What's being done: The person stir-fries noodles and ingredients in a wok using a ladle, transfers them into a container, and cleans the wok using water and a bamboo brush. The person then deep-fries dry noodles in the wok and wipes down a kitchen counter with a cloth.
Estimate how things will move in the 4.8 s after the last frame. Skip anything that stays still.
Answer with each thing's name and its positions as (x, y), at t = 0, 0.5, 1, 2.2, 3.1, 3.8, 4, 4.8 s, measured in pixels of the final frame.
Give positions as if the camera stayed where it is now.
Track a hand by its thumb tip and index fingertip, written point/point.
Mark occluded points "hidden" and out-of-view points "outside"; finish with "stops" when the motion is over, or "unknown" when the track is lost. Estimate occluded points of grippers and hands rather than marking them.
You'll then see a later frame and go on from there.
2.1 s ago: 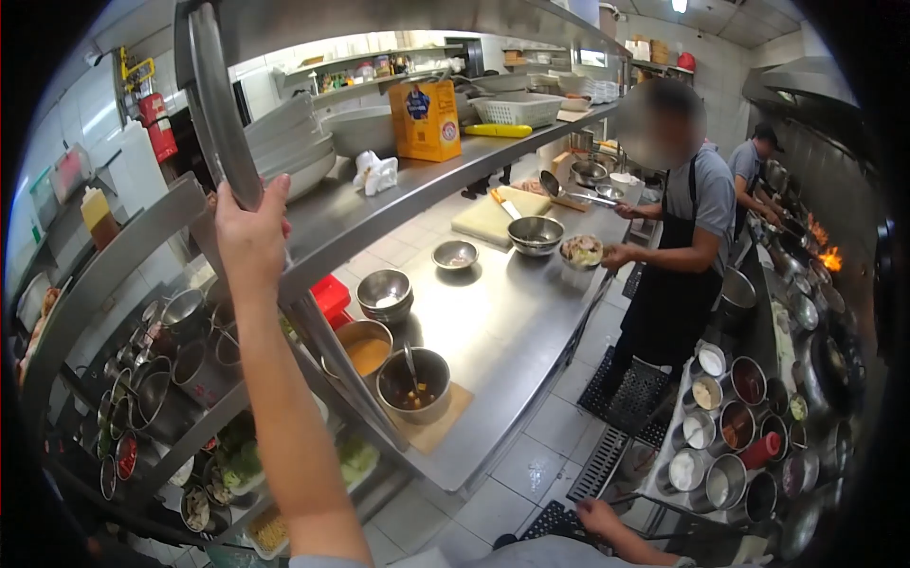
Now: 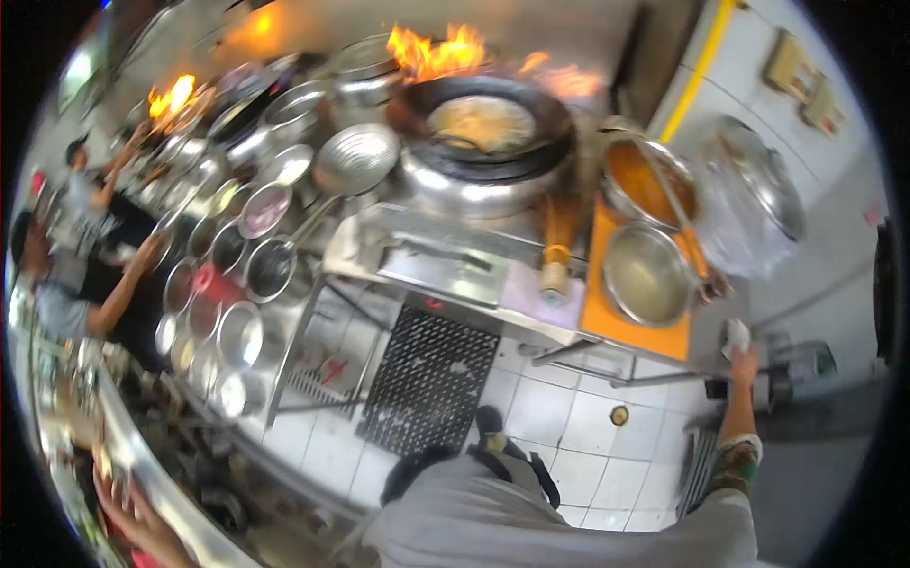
steel bowl of meat and cabbage: (170, 557) (170, 557) (170, 557) (185, 567) outside outside outside (189, 567)
grey-white wiping cloth: (735, 338) hidden hidden (166, 492) (192, 552) (172, 495) (184, 494) (196, 497)
left hand: (123, 484)/(96, 470) (164, 515)/(159, 514) outside outside outside outside outside outside
right hand: (733, 349)/(749, 341) (623, 267)/(627, 246) (497, 401)/(487, 391) (160, 488)/(151, 492) (182, 547)/(175, 552) (157, 483)/(156, 498) (180, 487)/(173, 500) (190, 486)/(186, 497)

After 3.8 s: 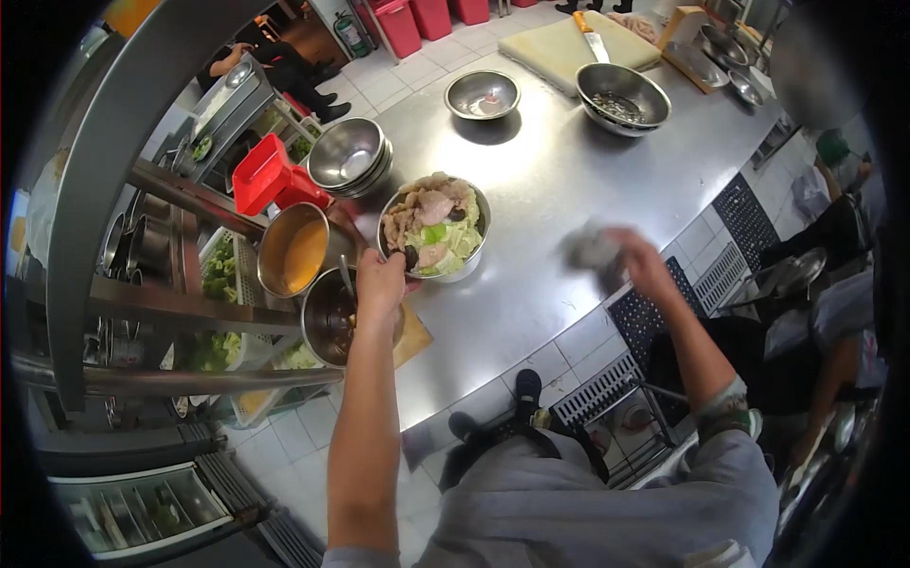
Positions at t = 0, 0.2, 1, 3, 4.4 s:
steel bowl of meat and cabbage: (434, 227) (448, 226) (456, 225) stops
grey-white wiping cloth: (593, 248) (584, 251) (571, 250) (400, 443) (186, 41)
left hand: (402, 254)/(400, 255) (422, 252)/(418, 253) (370, 353)/(363, 346) (316, 520)/(317, 512) unknown
right hand: (625, 263)/(604, 236) (598, 281)/(586, 254) (591, 276)/(578, 257) (395, 471)/(387, 444) unknown

